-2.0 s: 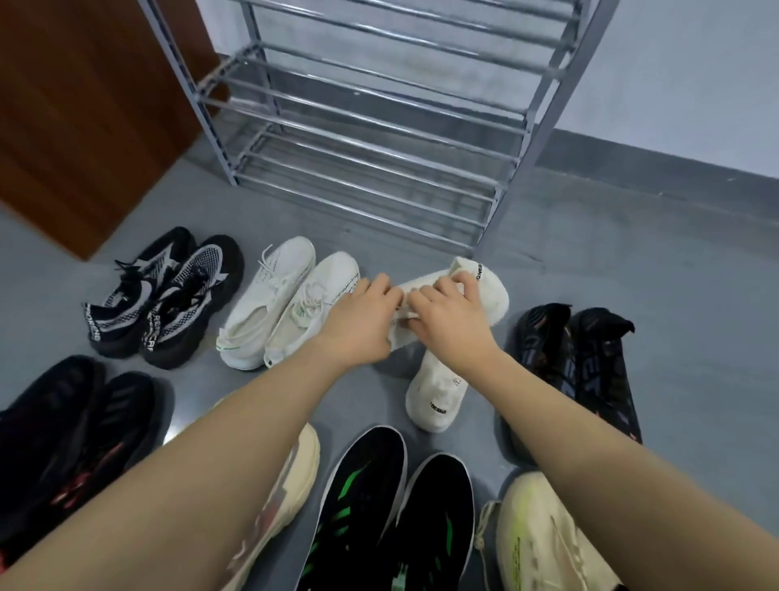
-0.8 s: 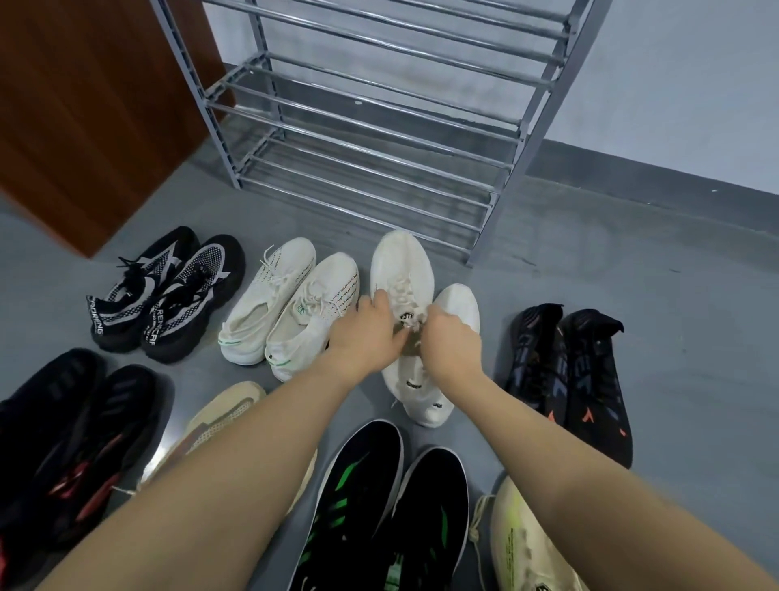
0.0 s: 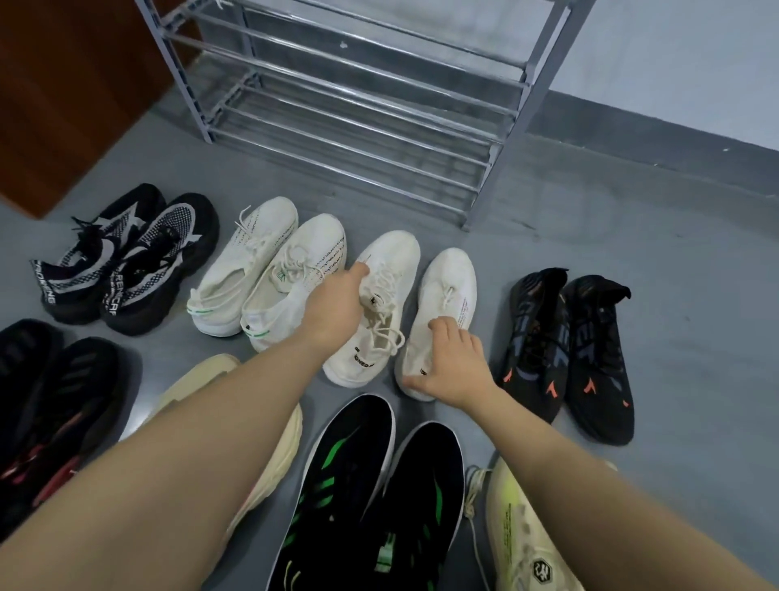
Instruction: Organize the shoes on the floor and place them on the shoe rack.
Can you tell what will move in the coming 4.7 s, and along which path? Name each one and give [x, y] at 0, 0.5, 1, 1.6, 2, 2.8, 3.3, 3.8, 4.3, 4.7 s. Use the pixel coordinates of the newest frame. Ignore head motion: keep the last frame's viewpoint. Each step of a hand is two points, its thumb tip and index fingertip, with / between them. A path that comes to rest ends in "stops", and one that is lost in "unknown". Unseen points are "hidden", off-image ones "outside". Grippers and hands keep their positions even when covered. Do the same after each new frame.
white sneaker with black heel label: [375, 307] [384, 311] [395, 309] [397, 305] [414, 302] stops
white sneaker with black heel label: [439, 319] [442, 314] [450, 315] [461, 325] stops
black sneaker with orange marks: [536, 344] [536, 344] [536, 344] [536, 344] [536, 344] [538, 317] [550, 300] [518, 302] [509, 318] [476, 287]
black sneaker with orange marks: [600, 357] [600, 357] [600, 357] [600, 357] [600, 357] [600, 357] [600, 357] [600, 357] [582, 351] [594, 317]
left hand: [343, 295]/[364, 265] [348, 304]/[365, 275] [370, 308]/[377, 281] [421, 311]/[424, 292] [495, 320]/[513, 304] [485, 307]/[493, 295] [516, 298]/[507, 299] [462, 316]/[485, 309] [506, 330]/[504, 314] [452, 318]/[480, 310]
right hand: [402, 374]/[428, 327] [413, 372]/[429, 352] [417, 369]/[435, 359] [475, 324]/[483, 317] [511, 343]/[542, 326] [551, 342]/[548, 332] [578, 317]/[568, 303] [550, 307]/[569, 279] [575, 349]/[579, 318] [589, 348]/[578, 321]

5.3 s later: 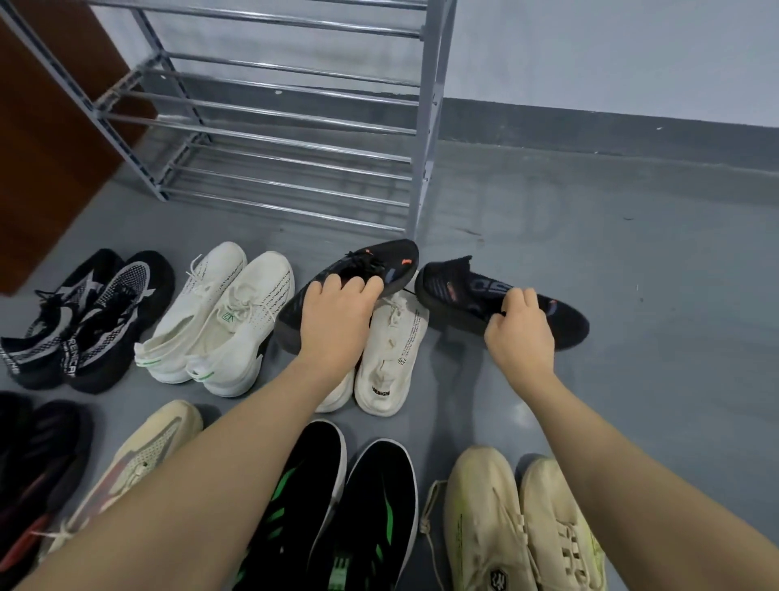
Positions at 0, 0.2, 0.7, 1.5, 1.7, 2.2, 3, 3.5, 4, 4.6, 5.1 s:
black sneaker with orange marks: [348, 290] [356, 284] [386, 302] [406, 321] [415, 318] [478, 325] [479, 335] [476, 339] [475, 336] [476, 338] [475, 321]
black sneaker with orange marks: [502, 306] [488, 312] [487, 341] [490, 344] [494, 341] [537, 349] [533, 344] [533, 347] [533, 347] [534, 348] [538, 342]
left hand: [340, 316]/[361, 299] [342, 312]/[365, 289] [391, 305]/[406, 288] [412, 373]/[415, 326] [418, 353]/[424, 311] [486, 357]/[481, 329] [488, 394]/[484, 366] [473, 393]/[471, 356] [487, 404]/[498, 378] [473, 407]/[486, 380] [479, 389]/[494, 364]
right hand: [504, 312]/[506, 310] [480, 300]/[492, 308] [515, 341]/[496, 322] [460, 385]/[499, 327] [469, 375]/[510, 321] [508, 383]/[547, 338] [507, 378]/[530, 342] [507, 373]/[514, 342] [533, 399]/[537, 389] [516, 419]/[527, 391] [543, 400]/[529, 380]

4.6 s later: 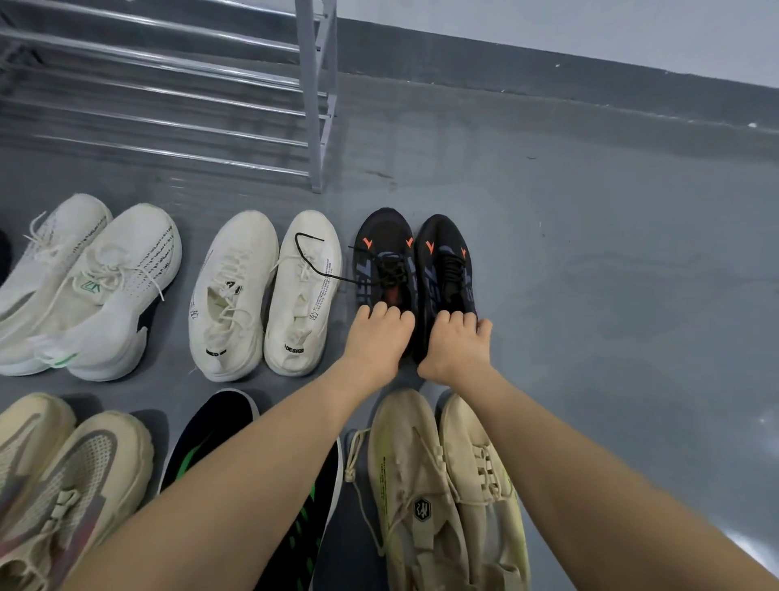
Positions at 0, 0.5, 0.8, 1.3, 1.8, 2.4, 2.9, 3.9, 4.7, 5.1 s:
black sneaker with orange marks: [386, 280] [379, 264] [352, 246] [239, 212] [198, 195] [210, 164] [247, 123] [251, 115] [264, 104] [264, 104]
black sneaker with orange marks: [446, 286] [446, 281] [424, 246] [325, 237] [281, 200] [286, 164] [310, 126] [310, 120] [316, 107] [316, 107]
gray metal shoe rack: [140, 55] [140, 55] [140, 55] [140, 55] [140, 55] [140, 55] [140, 55] [140, 55] outside outside
left hand: [391, 352]/[401, 324] [393, 332]/[406, 305] [355, 319]/[366, 281] [182, 265]/[195, 221] [48, 218]/[72, 165] [131, 167]/[150, 136] [208, 142]/[221, 118] [207, 121]/[206, 86] outside outside
right hand: [432, 357]/[442, 330] [455, 335]/[441, 317] [416, 306]/[416, 293] [287, 282]/[275, 261] [176, 230]/[146, 194] [227, 175]/[209, 151] [269, 148]/[250, 118] [263, 135]/[261, 106] outside outside

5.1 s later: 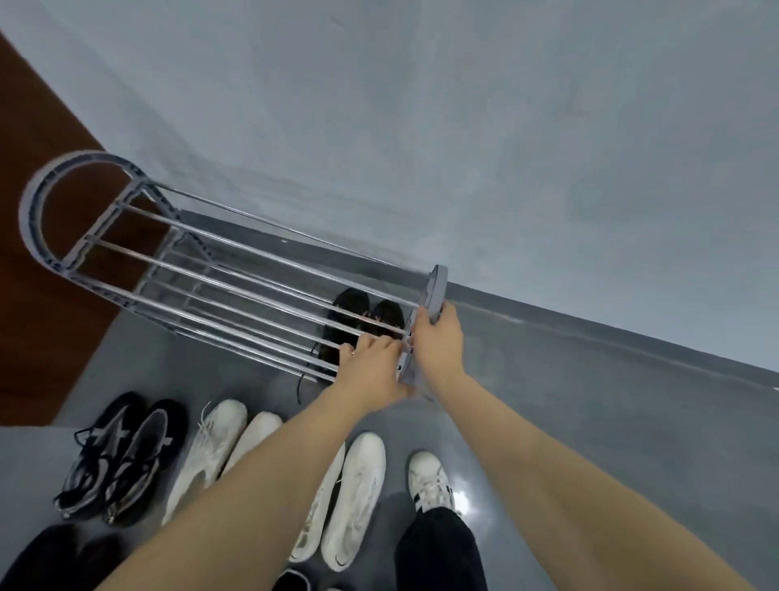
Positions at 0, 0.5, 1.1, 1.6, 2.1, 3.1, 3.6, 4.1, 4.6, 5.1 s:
white sneaker with black heel label: [319, 500] [319, 500] [319, 500] [319, 500] [319, 500] [319, 500] [316, 489] [295, 480] [260, 395] [279, 345]
white sneaker with black heel label: [354, 500] [354, 500] [354, 500] [354, 500] [354, 500] [354, 500] [357, 496] [338, 477] [299, 402] [310, 355]
gray metal shoe rack: [256, 290] [266, 280] [288, 255] [287, 256] [280, 265] [311, 277] stops
left hand: [420, 383]/[406, 349] [428, 351]/[419, 325] [440, 320]/[432, 295] [450, 313]/[435, 286] [457, 322]/[436, 287] [298, 473]/[294, 452] [316, 500]/[300, 472] [272, 486]/[279, 459] [241, 404]/[241, 373] [269, 340]/[267, 327]
right hand: [423, 308]/[427, 308] [440, 271]/[440, 278] [460, 241]/[459, 247] [462, 231]/[464, 240] [457, 237]/[463, 247] [344, 463]/[348, 453] [337, 491]/[362, 474] [336, 471]/[333, 459] [292, 382]/[294, 385] [310, 335]/[313, 331]

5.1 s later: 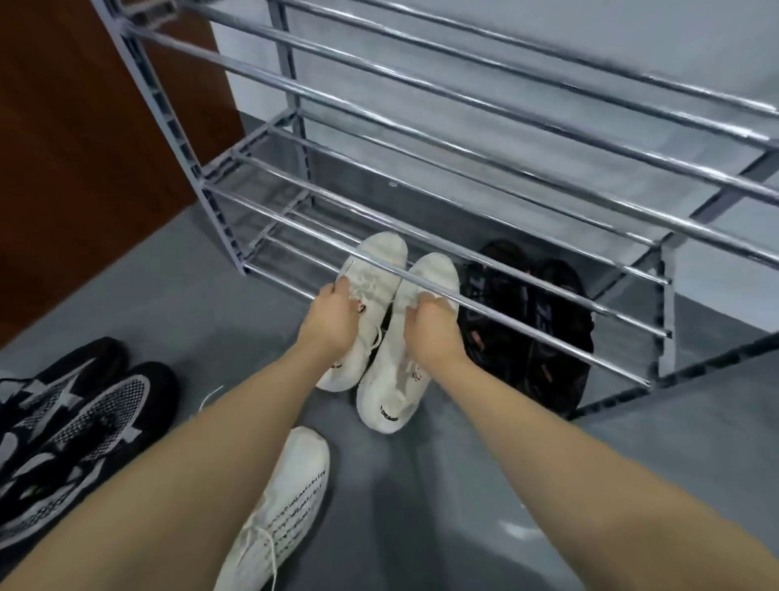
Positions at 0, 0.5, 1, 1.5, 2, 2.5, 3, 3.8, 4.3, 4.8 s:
white sneaker with black heel label: [362, 311] [353, 311] [350, 310] [366, 279] [376, 258] [378, 255] [373, 259] [380, 256] stops
white sneaker with black heel label: [409, 341] [410, 336] [411, 335] [421, 301] [425, 283] stops
white sneaker with green accents: [181, 478] [181, 478] [181, 478] hidden hidden hidden hidden [157, 510] [130, 538] [170, 517]
white sneaker with green accents: [278, 518] [278, 518] [278, 518] [278, 518] [278, 518] [278, 518] [278, 518] [249, 540] [273, 530] [293, 502]
left hand: [346, 302]/[346, 286] [338, 388]/[343, 328] [315, 403]/[339, 367] [343, 329]/[368, 307] [366, 304]/[382, 279] [368, 298]/[387, 276] [331, 331]/[362, 279] [123, 579]/[161, 524] outside/[146, 561] outside/[177, 559]
right hand: [416, 308]/[418, 308] [375, 416]/[389, 387] [390, 421]/[370, 390] [414, 351]/[398, 338] [407, 331]/[408, 302] [390, 334]/[405, 303] [391, 344]/[411, 301] outside outside outside

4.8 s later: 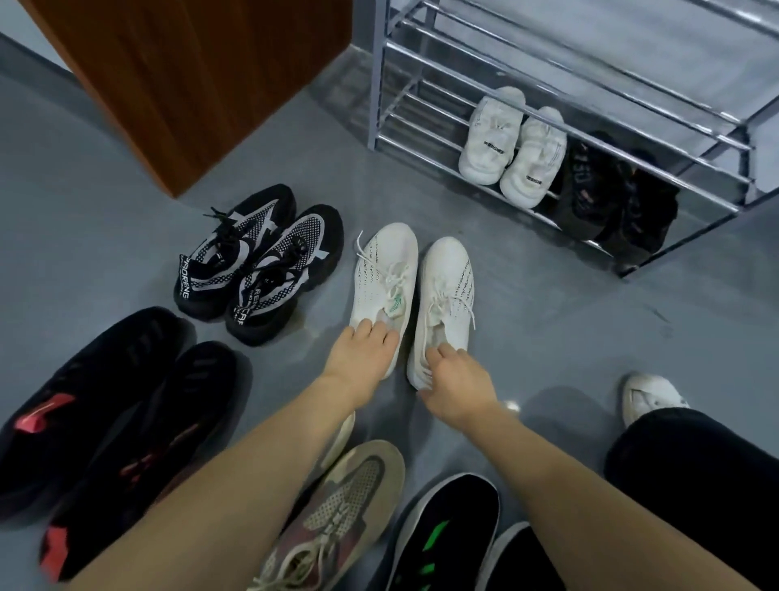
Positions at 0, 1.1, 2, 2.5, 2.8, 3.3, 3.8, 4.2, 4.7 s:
white sneaker with green accents: [383, 296] [377, 88] [441, 26] [436, 36] [434, 42] [436, 24] [438, 35] stops
white sneaker with green accents: [443, 311] [450, 176] [465, 100] [454, 107] [453, 103] [455, 99] [455, 95] [450, 93] [452, 103]
left hand: [361, 368]/[387, 325] [351, 169]/[389, 139] [402, 117]/[431, 96] [404, 147]/[420, 109] [406, 149]/[417, 108] [407, 147]/[426, 86] [437, 144]/[458, 104] [429, 175]/[437, 146] [452, 149]/[459, 132]
right hand: [424, 381]/[429, 354] [455, 206]/[463, 176] [449, 142]/[446, 123] [429, 147]/[440, 116] [421, 143]/[441, 121] [463, 181]/[470, 130] [470, 180]/[474, 150] [475, 173]/[479, 155] [467, 172]/[471, 155]

